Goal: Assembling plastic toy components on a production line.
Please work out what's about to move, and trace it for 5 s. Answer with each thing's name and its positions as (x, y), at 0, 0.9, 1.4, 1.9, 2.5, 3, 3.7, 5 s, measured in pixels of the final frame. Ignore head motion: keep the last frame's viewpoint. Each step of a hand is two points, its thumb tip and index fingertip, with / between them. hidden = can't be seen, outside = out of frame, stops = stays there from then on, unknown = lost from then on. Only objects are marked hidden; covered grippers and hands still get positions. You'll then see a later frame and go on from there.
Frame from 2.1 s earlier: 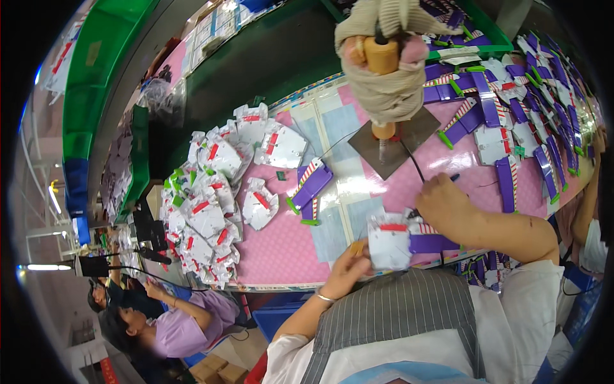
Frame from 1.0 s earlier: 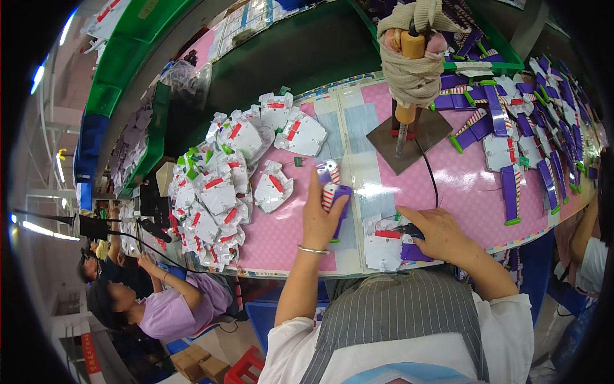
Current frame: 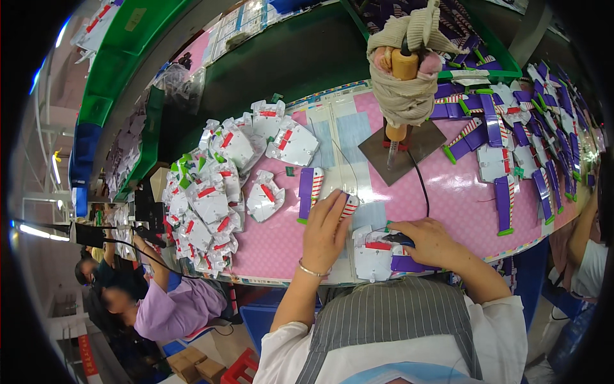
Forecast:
small dark-handled cutting pliers: (399, 239) (375, 192) (401, 215) (444, 220) (432, 245) (403, 258) (411, 250) (406, 214)
white toy body with purple wing: (378, 255) (340, 322) hidden hidden hidden hidden hidden hidden
white toy body with red stripe: (265, 197) (265, 197) (265, 197) (349, 226) (350, 229) (351, 224) (355, 244) (356, 225)
purple striped toy wing: (346, 206) (350, 200) (350, 200) (414, 239) (412, 253) (402, 235) (393, 255) (398, 250)
left hand: (350, 220)/(342, 194) (330, 335)/(331, 334) (279, 242)/(266, 228) (366, 236)/(363, 218) (398, 262)/(399, 241) (357, 233)/(333, 203) (356, 253)/(349, 224) (371, 244)/(364, 224)
right hand: (403, 249)/(394, 226) (390, 189)/(358, 172) (404, 219)/(390, 205) (436, 223)/(426, 216) (416, 254)/(413, 235) (407, 250)/(403, 245) (397, 253)/(399, 243) (415, 223)/(420, 209)

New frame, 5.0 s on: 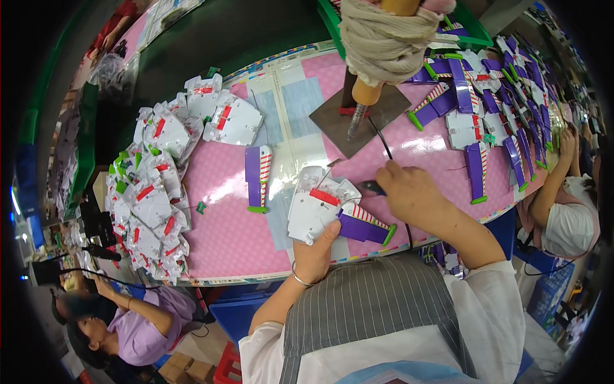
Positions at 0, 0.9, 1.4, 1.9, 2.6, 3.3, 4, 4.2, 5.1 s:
small dark-handled cutting pliers: (372, 187) (360, 173) (359, 143) (356, 141) (360, 142) (390, 183) (415, 157) (413, 170) (314, 190)
white toy body with red stripe: (318, 205) (319, 186) (317, 150) (318, 147) (321, 148) (339, 216) (284, 291) hidden hidden
purple striped toy wing: (366, 227) (357, 221) (361, 188) (358, 187) (363, 187) (377, 234) (300, 292) hidden hidden
white toy body with red stripe: (233, 120) (233, 120) (233, 120) (233, 120) (233, 120) (233, 120) (233, 120) (233, 120) (253, 179)
purple striped toy wing: (258, 178) (258, 178) (258, 178) (258, 178) (258, 178) (258, 178) (258, 178) (258, 178) (306, 232)
left hand: (338, 225)/(326, 202) (335, 208)/(323, 184) (330, 172)/(325, 151) (328, 168)/(321, 147) (333, 170)/(323, 147) (338, 233)/(316, 200) (305, 303)/(304, 307) (271, 311)/(269, 316) (285, 186)/(261, 168)
right hand: (383, 196)/(388, 181) (375, 170)/(376, 165) (374, 151)/(374, 144) (371, 150)/(367, 138) (375, 150)/(373, 142) (396, 185)/(392, 179) (410, 161)/(400, 144) (412, 171)/(399, 154) (303, 203)/(296, 192)

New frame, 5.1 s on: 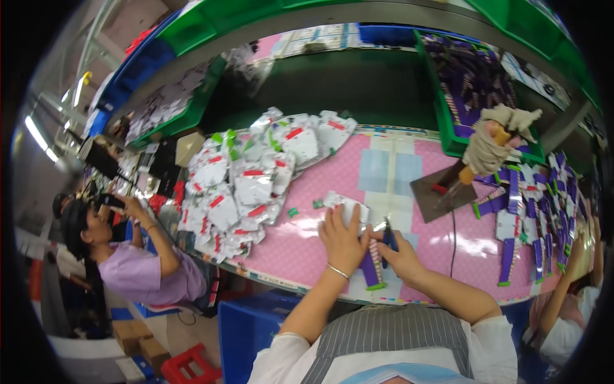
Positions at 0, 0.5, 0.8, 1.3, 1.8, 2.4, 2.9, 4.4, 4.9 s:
small dark-handled cutting pliers: (390, 237) (422, 250) (431, 278) (421, 312) (439, 311) (426, 297) (425, 295) (430, 250) (424, 246)
white toy body with red stripe: (346, 210) (370, 243) (391, 257) (399, 270) (396, 275) (395, 278) (393, 278) (382, 245) (389, 242)
purple striped toy wing: (372, 266) (410, 283) (413, 308) (404, 328) (424, 316) (438, 276) (420, 287) (415, 272) (421, 270)
left hand: (367, 226)/(357, 205) (386, 262)/(383, 239) (405, 286)/(411, 271) (398, 293)/(400, 290) (387, 306)/(394, 298) (382, 280)/(369, 246) (395, 279)/(391, 251) (392, 263)/(385, 243) (401, 262)/(394, 242)
right hand: (378, 243)/(374, 234) (411, 264)/(410, 252) (417, 294)/(423, 275) (410, 328)/(405, 323) (432, 326)/(422, 319) (429, 295)/(425, 285) (427, 293)/(426, 284) (435, 259)/(439, 249) (435, 254)/(437, 247)

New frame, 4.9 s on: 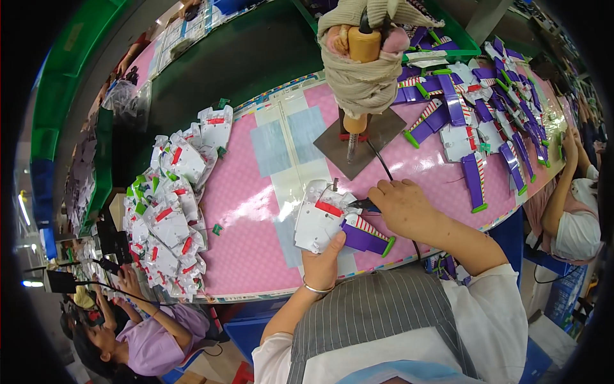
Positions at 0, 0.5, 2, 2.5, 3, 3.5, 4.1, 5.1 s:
small dark-handled cutting pliers: (365, 204) (363, 192) (366, 162) (371, 156) (381, 208) (411, 187) (405, 184) (386, 103)
white toy body with red stripe: (322, 217) (321, 208) (321, 177) (330, 169) (353, 240) (238, 302) (326, 324) hidden
purple striped toy wing: (367, 237) (365, 233) (372, 199) (378, 195) (395, 247) (274, 299) (317, 314) hidden
white toy body with red stripe: hidden hidden (233, 237) (233, 237) (233, 237) (233, 237) (233, 237) (318, 227)
left hand: (342, 236)/(327, 214) (338, 225)/(326, 206) (341, 190)/(330, 174) (349, 185)/(336, 170) (350, 254)/(333, 223) (243, 313)/(224, 305) (319, 335)/(322, 332) (327, 241)/(323, 221)
right hand: (381, 209)/(379, 200) (377, 190)/(377, 184) (374, 169)/(371, 158) (380, 164)/(380, 156) (397, 205)/(396, 199) (412, 185)/(405, 178) (407, 180)/(398, 176) (393, 108)/(386, 95)

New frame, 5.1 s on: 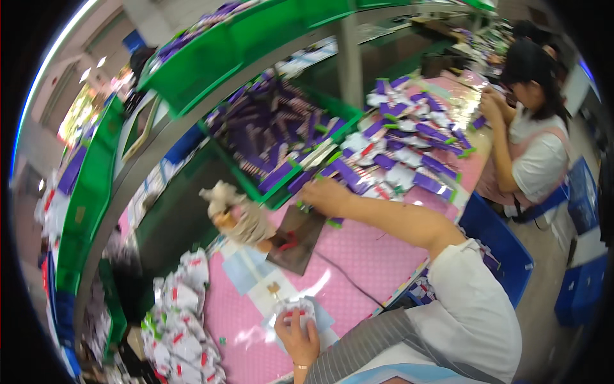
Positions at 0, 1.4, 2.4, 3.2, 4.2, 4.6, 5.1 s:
small dark-handled cutting pliers: (305, 204) (337, 327) (348, 307) (329, 305) (320, 290) (308, 266) (302, 260)
white toy body with red stripe: (296, 318) (292, 320) (316, 329) (298, 316) (295, 311) (281, 289) (272, 281)
purple striped toy wing: (301, 182) (342, 340) (347, 322) (334, 315) (334, 310) (325, 293) (317, 286)
left hand: (307, 325)/(295, 312) (297, 342)/(286, 329) (320, 331)/(299, 313) (320, 323)/(308, 311) (311, 316)/(299, 307) (296, 296)/(287, 285) (287, 287)/(277, 276)
right hand: (312, 205)/(302, 198) (338, 338)/(324, 333) (342, 317)/(329, 310) (332, 308)/(319, 294) (331, 284)/(329, 278) (317, 263)/(318, 260) (319, 260)/(312, 255)

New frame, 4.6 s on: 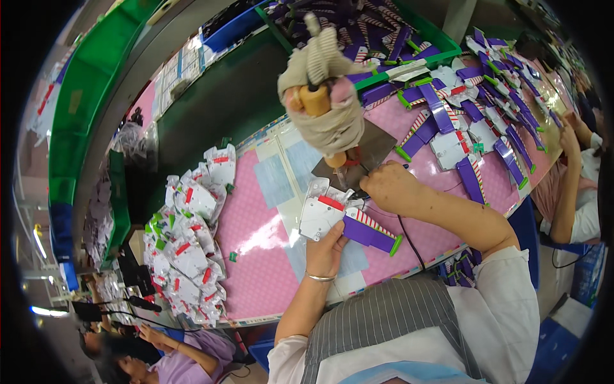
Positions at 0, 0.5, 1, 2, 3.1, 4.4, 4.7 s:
small dark-handled cutting pliers: (361, 193) (356, 184) (355, 185) (391, 225) hidden (408, 263) (406, 253)
white toy body with red stripe: (323, 211) (317, 200) (318, 202) (351, 247) (313, 345) hidden hidden
purple striped toy wing: (371, 231) (367, 221) (368, 221) (393, 264) (327, 332) hidden hidden
purple striped toy wing: hidden hidden hidden hidden (422, 185) (396, 286) (393, 275)
white toy body with red stripe: (199, 199) (199, 199) (199, 199) (199, 199) (199, 199) (199, 199) (232, 211)
left hand: (339, 225)/(331, 208) (334, 213)/(324, 195) (336, 214)/(323, 198) (353, 267)/(330, 238) (318, 345)/(309, 350) (186, 181)/(177, 182) (218, 188)/(206, 181)
right hand: (372, 194)/(374, 190) (375, 190)/(368, 182) (375, 191)/(369, 184) (403, 216)/(398, 213) (433, 175)/(430, 149) (407, 280)/(393, 276) (402, 272)/(390, 269)

